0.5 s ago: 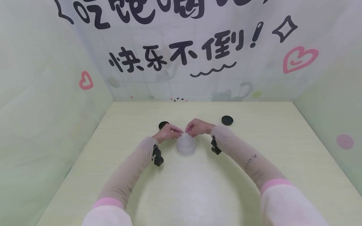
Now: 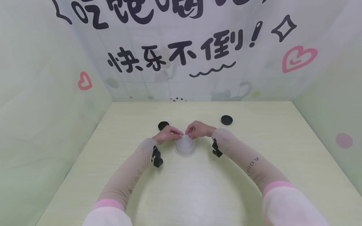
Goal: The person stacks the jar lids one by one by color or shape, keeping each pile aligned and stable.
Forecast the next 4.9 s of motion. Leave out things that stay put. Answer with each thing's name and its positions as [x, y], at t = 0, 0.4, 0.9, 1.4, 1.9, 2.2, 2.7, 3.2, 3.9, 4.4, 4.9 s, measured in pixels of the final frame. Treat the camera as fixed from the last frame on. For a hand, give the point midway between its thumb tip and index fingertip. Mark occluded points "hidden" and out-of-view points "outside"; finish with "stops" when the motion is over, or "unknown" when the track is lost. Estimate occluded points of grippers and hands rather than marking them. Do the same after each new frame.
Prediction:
left hand: [183, 136] [183, 137] [182, 137] [183, 133] [188, 127] [196, 124] [212, 121] [219, 120] [225, 121] [226, 122] [222, 123]
right hand: [188, 136] [189, 137] [188, 137] [190, 134] [202, 129] [209, 128] [222, 123] [230, 120] [234, 119] [232, 119] [230, 122]

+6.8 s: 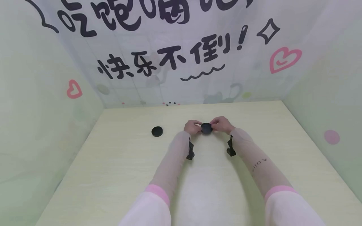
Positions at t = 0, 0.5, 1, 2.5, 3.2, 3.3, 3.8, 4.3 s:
black jar lid: [206, 128] [196, 123] [182, 122] [157, 124] [156, 127] stops
left hand: [203, 127] [193, 122] [178, 120] [152, 124] [152, 127] stops
right hand: [212, 126] [202, 121] [187, 119] [163, 122] [162, 126] stops

